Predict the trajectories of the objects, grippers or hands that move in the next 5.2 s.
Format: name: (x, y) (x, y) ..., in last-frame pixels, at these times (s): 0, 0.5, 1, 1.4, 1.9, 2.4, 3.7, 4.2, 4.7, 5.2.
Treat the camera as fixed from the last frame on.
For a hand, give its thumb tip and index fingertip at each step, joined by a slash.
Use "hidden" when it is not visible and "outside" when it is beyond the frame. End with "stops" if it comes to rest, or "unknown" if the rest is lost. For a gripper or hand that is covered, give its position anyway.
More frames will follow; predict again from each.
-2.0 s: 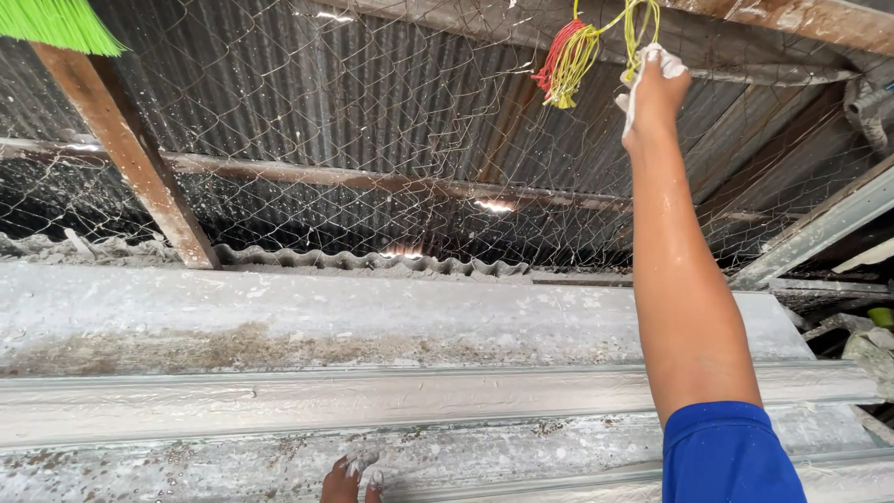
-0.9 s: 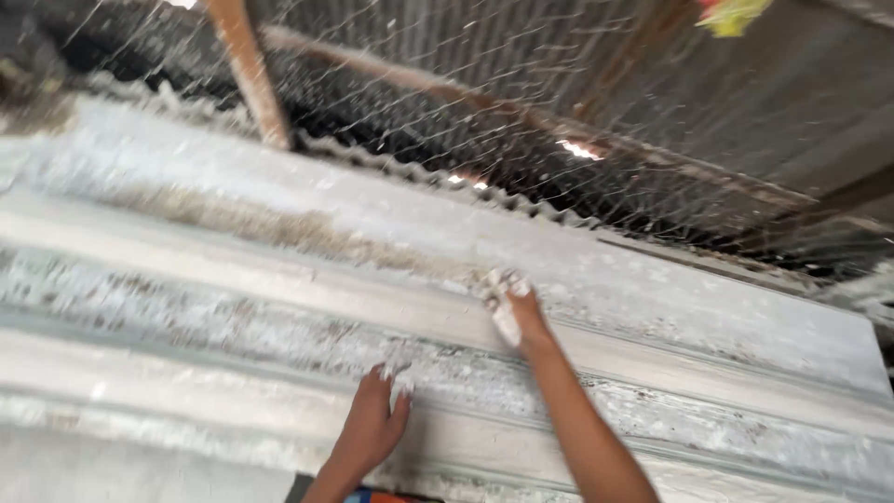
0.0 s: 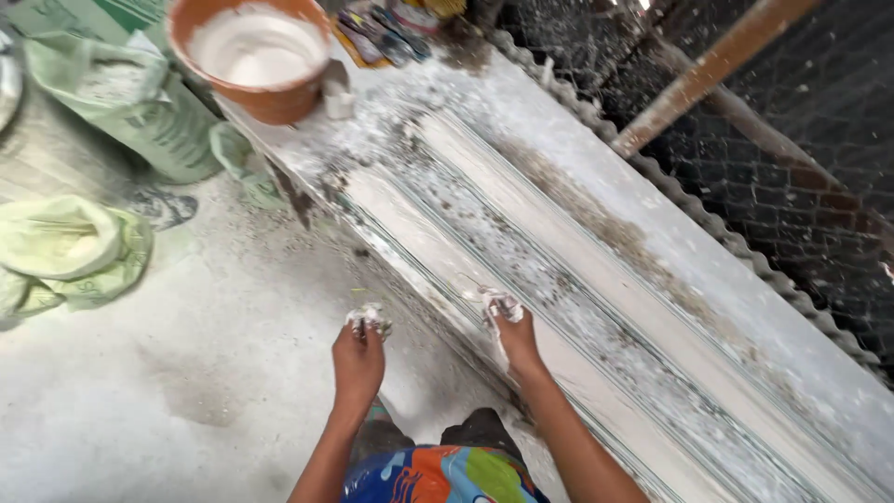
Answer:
yellow string loop: (366, 305) (283, 294) (297, 216) (299, 172) (331, 180) (327, 190) (331, 193) (335, 180) stops
yellow string loop: (482, 298) (444, 146) (405, 128) (407, 136) stops
left hand: (372, 327)/(380, 327) (282, 318)/(285, 318) (290, 230)/(290, 222) (304, 183)/(302, 179) (325, 180)/(322, 174) (319, 187)/(317, 183) (311, 194)/(310, 191) (327, 239)/(327, 237) (337, 225)/(339, 224) (376, 256)/(384, 252)
right hand: (490, 308)/(485, 301) (441, 139)/(447, 117) (412, 111)/(391, 104) (366, 131)/(370, 119) (324, 213)/(342, 205) (337, 213)/(348, 210) (356, 218)/(368, 217) (368, 235)/(381, 231) (382, 246)/(396, 247) (416, 274)/(422, 281)

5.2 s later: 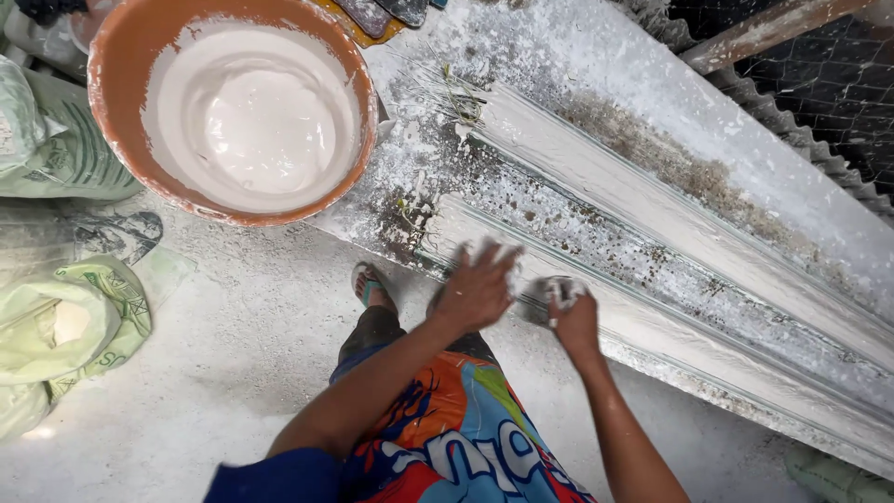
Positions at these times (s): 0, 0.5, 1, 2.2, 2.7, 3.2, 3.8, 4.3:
left hand: (504, 293)/(500, 276) (412, 266)/(413, 246) (433, 262)/(435, 242) (458, 238)/(443, 232) (486, 236)/(467, 227) (527, 218)/(511, 206) (462, 96)/(463, 93) (466, 81)/(462, 80)
right hand: (546, 292)/(549, 293) (465, 288)/(475, 268) (514, 258)/(519, 247) (511, 262)/(533, 231) (665, 332)/(674, 312) (687, 279)/(689, 265) (567, 122)/(556, 131) (483, 108)/(492, 89)

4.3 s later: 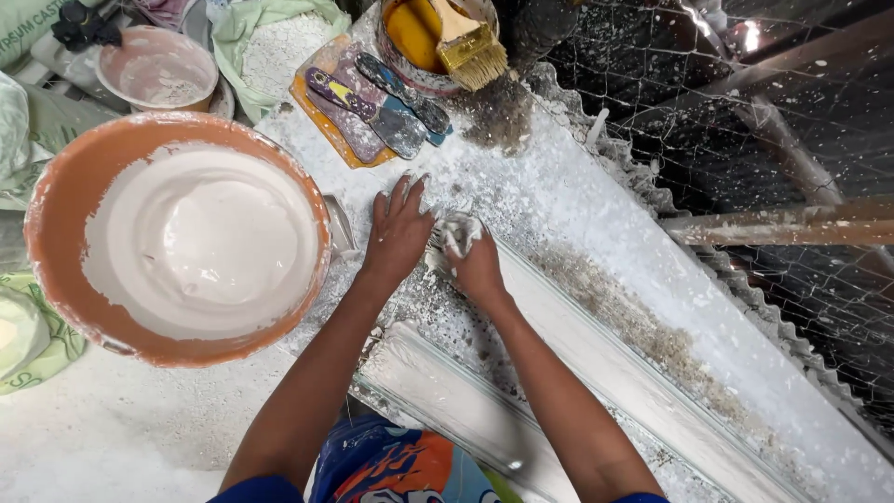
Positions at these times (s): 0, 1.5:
right hand: (445, 250)/(458, 231) (491, 247)/(505, 247)

